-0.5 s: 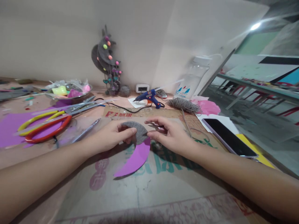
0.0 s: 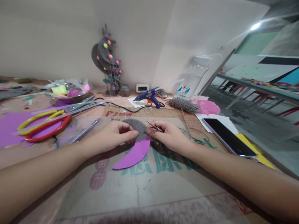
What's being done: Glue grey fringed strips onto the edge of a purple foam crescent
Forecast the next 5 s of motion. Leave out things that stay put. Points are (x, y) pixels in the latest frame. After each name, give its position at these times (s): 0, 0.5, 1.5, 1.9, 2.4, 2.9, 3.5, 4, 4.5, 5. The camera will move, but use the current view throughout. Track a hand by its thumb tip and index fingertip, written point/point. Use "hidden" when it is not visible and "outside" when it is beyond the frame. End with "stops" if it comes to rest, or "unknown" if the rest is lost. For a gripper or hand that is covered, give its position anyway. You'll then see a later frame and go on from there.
purple foam crescent partly covered in grey yarn: (141, 144) (141, 143) (140, 144) (140, 143) (140, 143) (140, 143) (141, 139) (142, 129) (143, 125) (141, 129)
small dark metal snips: (155, 128) (155, 126) (155, 128) (155, 128) (153, 122) (147, 134) (162, 127) (157, 127) (156, 125) (155, 129)
left hand: (139, 133)/(132, 142) (137, 130)/(136, 136) (139, 134)/(132, 143) (136, 132)/(132, 141) (136, 127)/(134, 135) (136, 128)/(132, 137) (135, 123)/(131, 134) (132, 117)/(130, 126) (138, 130)/(137, 136) (133, 118)/(130, 132)
right hand: (145, 129)/(149, 135) (145, 128)/(148, 134) (145, 129)/(149, 135) (145, 129)/(149, 135) (153, 126)/(147, 118) (150, 135)/(145, 129) (150, 130)/(151, 128) (143, 131)/(146, 136) (145, 127)/(148, 133) (143, 134)/(149, 140)

